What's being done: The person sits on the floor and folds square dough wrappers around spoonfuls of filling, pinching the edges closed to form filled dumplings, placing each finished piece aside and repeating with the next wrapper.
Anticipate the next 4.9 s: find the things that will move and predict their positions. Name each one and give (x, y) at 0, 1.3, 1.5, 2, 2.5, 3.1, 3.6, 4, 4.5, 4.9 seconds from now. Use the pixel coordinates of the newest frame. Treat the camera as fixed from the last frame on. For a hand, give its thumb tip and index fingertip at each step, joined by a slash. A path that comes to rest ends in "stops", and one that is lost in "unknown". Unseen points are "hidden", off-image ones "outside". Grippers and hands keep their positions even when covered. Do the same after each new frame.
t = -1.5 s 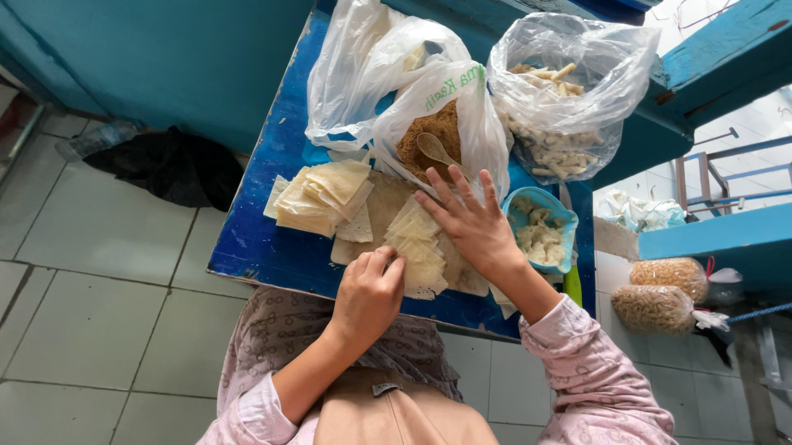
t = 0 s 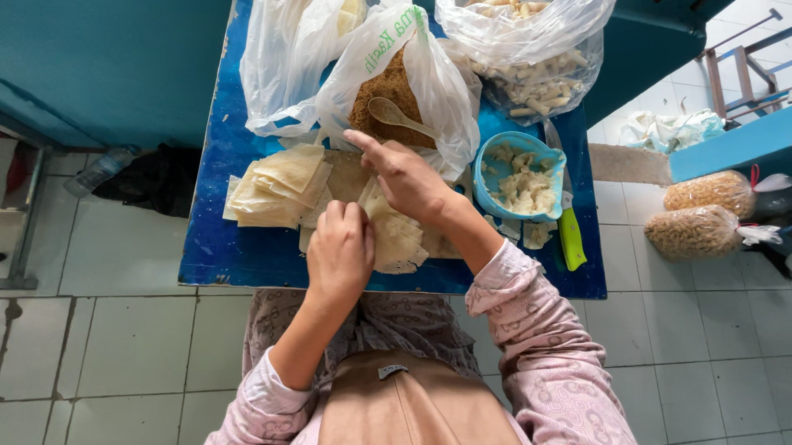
small translucent plastic spoon: (397, 117) (397, 117) (397, 117) (397, 117) (397, 117) (397, 117) (397, 117) (394, 118) (412, 137) (404, 129)
small pile of square dough wrappers: (395, 232) (395, 229) (397, 226) (369, 220) (348, 217) (340, 214) stops
square dough wrapper: hidden hidden hidden hidden hidden (353, 238) (416, 245) stops
left hand: (372, 224)/(361, 221) (373, 204)/(360, 178) (376, 201)/(362, 172) (347, 190)/(334, 158) (327, 188)/(317, 185) (324, 216)/(317, 214) (345, 238)/(340, 228) (395, 243)/(387, 245) (398, 236)/(388, 237) (393, 238)/(387, 235)
right hand: (383, 171)/(349, 130) (389, 165)/(368, 113) (423, 181)/(437, 121) (419, 241)/(434, 186) (371, 251)/(375, 191) (381, 244)/(395, 181) (458, 219)/(467, 186) (423, 135)/(429, 126) (432, 138)/(437, 134) (428, 121)/(419, 122)

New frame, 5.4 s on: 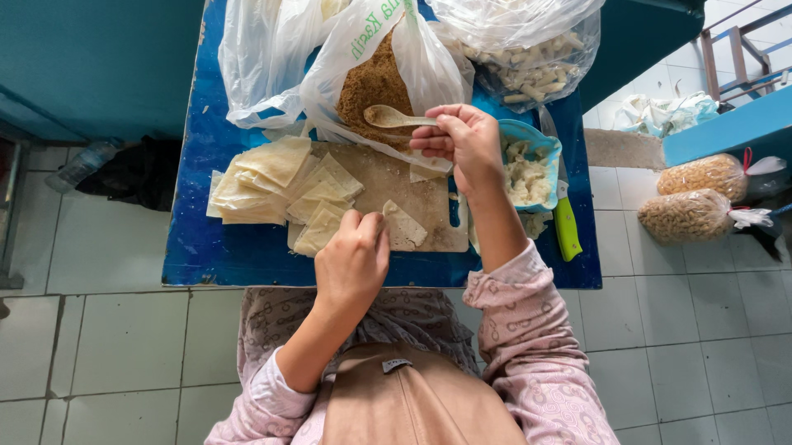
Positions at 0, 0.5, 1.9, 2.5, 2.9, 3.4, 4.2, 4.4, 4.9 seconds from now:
small translucent plastic spoon: (398, 119) (423, 225) (379, 134) stops
left hand: (384, 229)/(377, 224) (375, 235)/(369, 229) (387, 240)/(383, 236) (391, 240)/(387, 236) (392, 241)/(388, 236) (393, 241)/(392, 233) (384, 261)/(387, 233) (382, 258)/(386, 235) (384, 242)/(382, 235)
right hand: (443, 116)/(431, 115) (468, 224)/(456, 221) (418, 230)/(419, 224) (417, 228)/(423, 227) (411, 233)/(416, 215) (415, 238)/(409, 232) (407, 256)/(401, 236) (403, 245)/(402, 237) (402, 244)/(399, 234)

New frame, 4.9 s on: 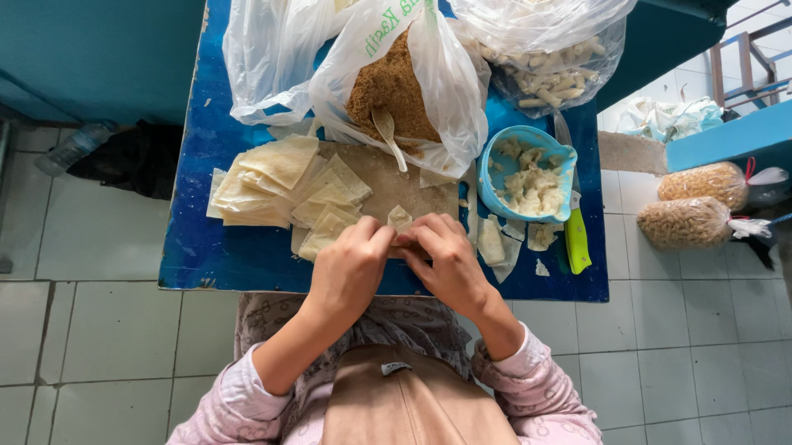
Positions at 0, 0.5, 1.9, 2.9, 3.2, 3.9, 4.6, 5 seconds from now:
square dough wrapper: (398, 224) (398, 220) (400, 228) (500, 41) outside stops
square dough wrapper: hidden hidden hidden hidden hidden (346, 232) (347, 232) (407, 237)
left hand: (389, 246)/(387, 238) (391, 225)/(384, 222) (381, 252)/(389, 214) (289, 228)/(287, 212) (305, 227)/(301, 215) (320, 219)/(311, 214) (320, 218)/(311, 214) (315, 225)/(314, 209)
right hand: (407, 249)/(405, 238) (406, 235)/(405, 228) (408, 238)/(406, 224) outside (407, 200)/(403, 192) (392, 253)/(379, 235) (378, 239)/(387, 235) (439, 216)/(440, 197)

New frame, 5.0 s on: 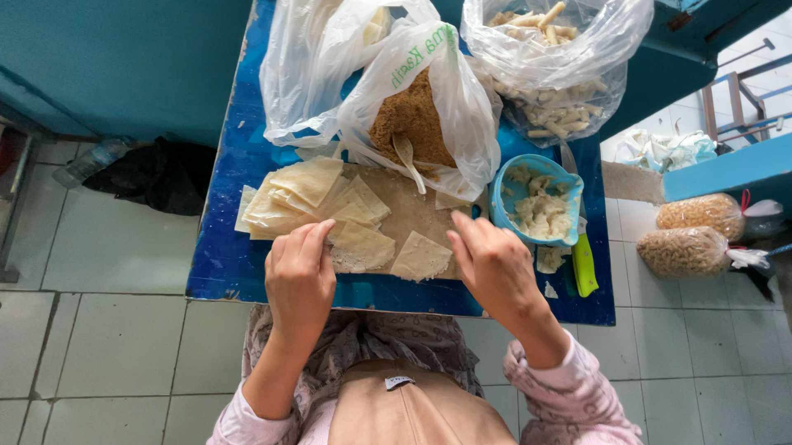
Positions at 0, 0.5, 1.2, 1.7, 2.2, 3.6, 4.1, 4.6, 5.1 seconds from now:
small translucent plastic spoon: (408, 159) (424, 145) (426, 147) (442, 251) (432, 271) (403, 122) stops
square dough wrapper: (421, 257) (424, 254) (425, 254) (416, 256) (421, 252) (415, 253) (414, 250) (413, 245) (410, 244)
left hand: (333, 243)/(333, 228) (404, 264)/(395, 261) (402, 263)/(401, 249) (395, 261)/(390, 244) (399, 262)/(395, 241) (413, 270)/(406, 250) (412, 289)/(412, 264) (412, 263)/(407, 256) (406, 268)/(404, 259)
right hand: (451, 238)/(453, 220) (435, 143)/(435, 141) (462, 143)/(452, 143) (478, 251)/(469, 247) (454, 306)/(450, 292) (423, 261)/(426, 250) (432, 280)/(423, 263) (423, 256)/(426, 253) (419, 259)/(423, 252)

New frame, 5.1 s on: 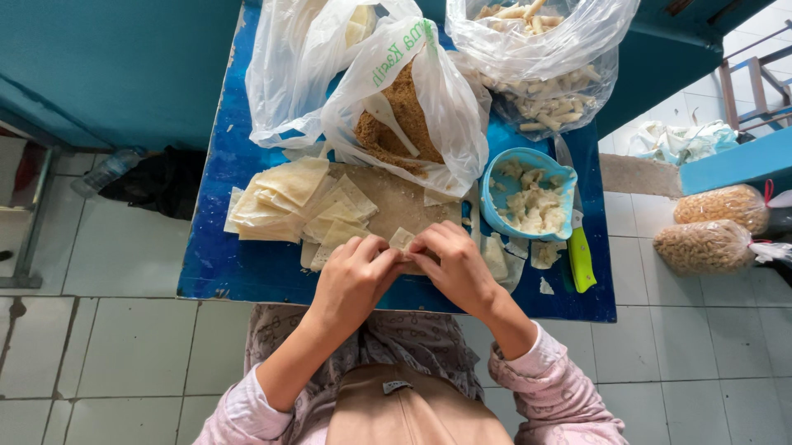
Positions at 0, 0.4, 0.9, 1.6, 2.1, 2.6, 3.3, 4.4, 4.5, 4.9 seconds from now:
square dough wrapper: (401, 242) (402, 245) (402, 244) (403, 256) (406, 255) (401, 246) (431, 159) hidden hidden hidden
left hand: (398, 266)/(395, 257) (395, 254)/(388, 253) (392, 264)/(391, 256) (392, 261)/(397, 252) (391, 275)/(397, 252) (389, 264)/(387, 228) (305, 234)/(290, 201) (318, 231)/(317, 225) (319, 234)/(321, 225) (386, 247)/(373, 239)
right hand: (412, 257)/(416, 250) (414, 256)/(413, 253) (415, 262)/(413, 252) (413, 268)/(414, 255) (417, 265)/(415, 249) (418, 260)/(405, 235) (446, 167)/(447, 151) (443, 240)/(433, 226) (434, 204)/(436, 201) (413, 137)/(415, 131)

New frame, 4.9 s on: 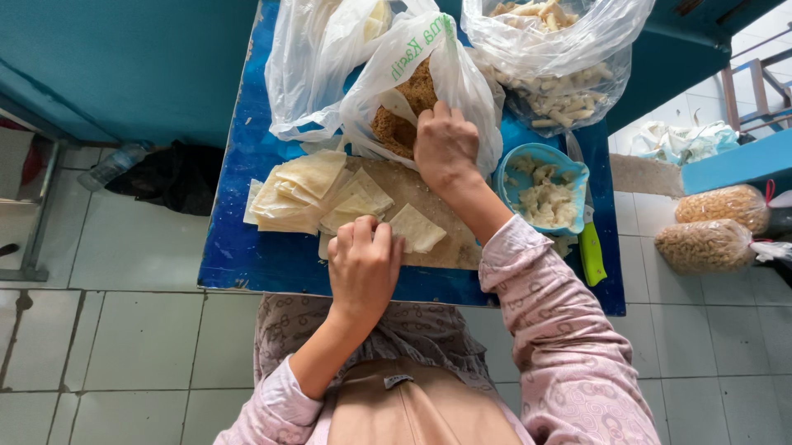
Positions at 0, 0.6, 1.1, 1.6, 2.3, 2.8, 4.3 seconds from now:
small translucent plastic spoon: (407, 112) (415, 126) (422, 136) (442, 195) (426, 245) (430, 141) (430, 141)
left hand: (399, 241)/(387, 232) (398, 239)/(396, 220) (401, 241)/(384, 236) (402, 244)/(387, 210) (392, 250)/(383, 218) (405, 248)/(399, 229) (401, 261)/(399, 246)
right hand: (426, 133)/(428, 127) (443, 125)/(439, 124) (453, 130)/(446, 131) (484, 193)/(476, 190) (461, 272)/(451, 261) (433, 228)/(440, 217) (430, 261)/(420, 246)

